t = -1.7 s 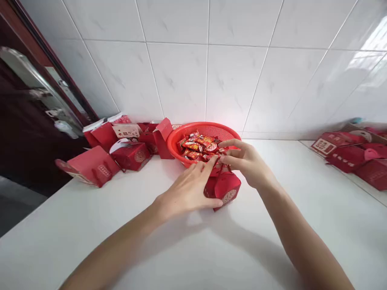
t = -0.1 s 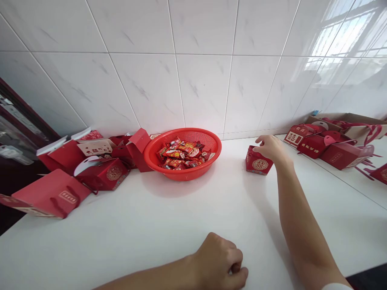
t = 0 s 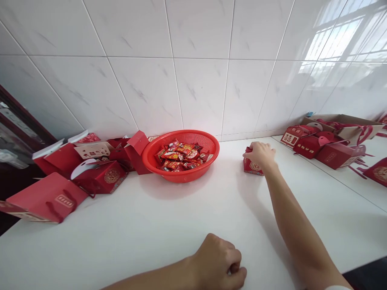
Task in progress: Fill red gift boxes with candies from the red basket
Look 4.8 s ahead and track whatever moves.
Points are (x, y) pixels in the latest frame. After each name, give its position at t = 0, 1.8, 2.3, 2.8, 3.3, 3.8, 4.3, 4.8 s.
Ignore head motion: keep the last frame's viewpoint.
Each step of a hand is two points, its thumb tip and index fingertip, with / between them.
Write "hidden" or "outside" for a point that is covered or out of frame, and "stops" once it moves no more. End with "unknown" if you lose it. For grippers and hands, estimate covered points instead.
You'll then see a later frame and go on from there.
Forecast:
red gift box with rope handles and white interior: (45, 200) (45, 200) (66, 206) (88, 212) (184, 217) (185, 216) (183, 213) (187, 208)
left hand: (238, 274)/(229, 273) (187, 205)/(187, 208) unknown
right hand: (249, 153)/(249, 152) (216, 222)/(217, 228) unknown

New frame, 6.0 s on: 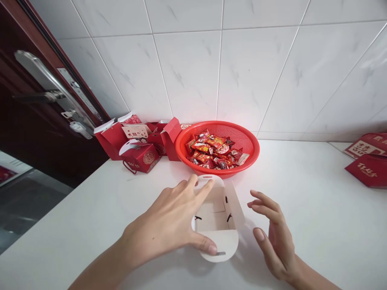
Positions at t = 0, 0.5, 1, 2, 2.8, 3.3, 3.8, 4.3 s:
left hand: (215, 250)/(213, 181) (206, 203)/(191, 213) (206, 145)/(208, 141) (227, 146)/(218, 144) (221, 148)/(222, 145) (224, 149)/(225, 147) (228, 139)/(226, 137) (229, 136)/(229, 139)
right hand: (255, 224)/(250, 208) (244, 209)/(239, 206) (240, 206)/(235, 207) (239, 209)/(235, 212) (240, 208)/(235, 211) (240, 206)/(236, 212) (244, 201)/(239, 206) (225, 143)/(225, 133)

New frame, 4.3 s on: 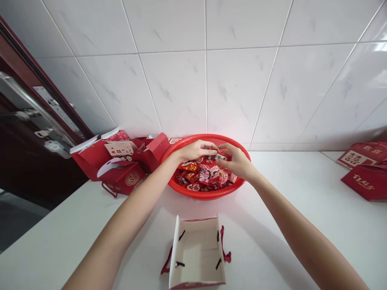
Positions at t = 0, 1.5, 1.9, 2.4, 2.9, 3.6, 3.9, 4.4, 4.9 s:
left hand: (219, 153)/(220, 155) (200, 150)/(202, 151) (209, 150)/(208, 149) (212, 156)/(211, 153) (208, 170)/(210, 168) (209, 148)/(206, 141) (212, 151)/(209, 144) (188, 171)/(197, 161) (207, 159)/(202, 152)
right hand: (215, 160)/(216, 149) (221, 151)/(223, 146) (221, 152)/(222, 150) (220, 156)/(222, 150) (225, 153)/(227, 145) (222, 151)/(226, 148) (218, 154)/(221, 150) (219, 152)/(224, 151) (219, 150)/(224, 150)

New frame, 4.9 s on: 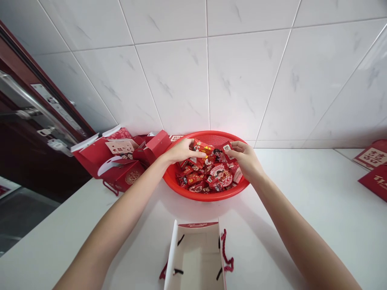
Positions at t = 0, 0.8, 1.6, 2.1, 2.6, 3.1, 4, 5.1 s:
left hand: (208, 158)/(204, 150) (218, 141)/(219, 143) (217, 160)/(223, 142) (188, 171)/(195, 169) (206, 155)/(211, 151) (208, 142)/(211, 139) (224, 150)/(224, 140) (220, 152)/(217, 144)

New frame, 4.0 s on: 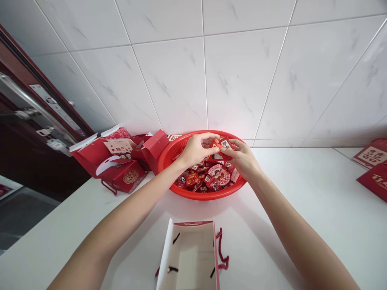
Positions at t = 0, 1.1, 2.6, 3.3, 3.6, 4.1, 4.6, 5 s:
handful of red-wrapped candies: (222, 148) (220, 149) (220, 151) (216, 152) (218, 151) (217, 153) (219, 152) (214, 155)
left hand: (221, 149)/(221, 139) (217, 151)/(214, 144) (200, 157)/(200, 159) (192, 178)/(203, 169) (195, 172)/(206, 171) (192, 175)/(203, 170) (199, 149)/(205, 141) (205, 151)/(211, 148)
right hand: (219, 147)/(223, 143) (216, 151)/(220, 145) (217, 147)/(221, 145) (214, 149)/(219, 146) (215, 150)/(219, 147) (215, 150)/(218, 147) (217, 148)/(221, 145) (211, 152)/(215, 150)

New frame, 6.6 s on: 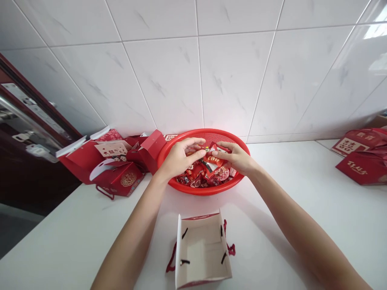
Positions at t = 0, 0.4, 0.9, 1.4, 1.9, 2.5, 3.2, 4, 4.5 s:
red gift box with rope handles and white interior: (202, 250) (202, 250) (202, 250) (206, 265) (210, 270) (215, 277) (212, 258) (219, 253) (217, 249)
handful of red-wrapped candies: (212, 160) (209, 159) (216, 245) (221, 265) (223, 265) (206, 260) (205, 251) (212, 252) (210, 254)
left hand: (207, 151)/(206, 142) (197, 160)/(198, 146) (188, 226)/(187, 238) (185, 272)/(189, 247) unknown
right hand: (210, 152)/(211, 151) (210, 152)/(208, 148) (210, 249)/(209, 255) (219, 270)/(234, 287) (218, 260)/(213, 272) (210, 256)/(205, 275) (205, 255)/(201, 244) (215, 239)/(211, 246) (217, 242)/(212, 252)

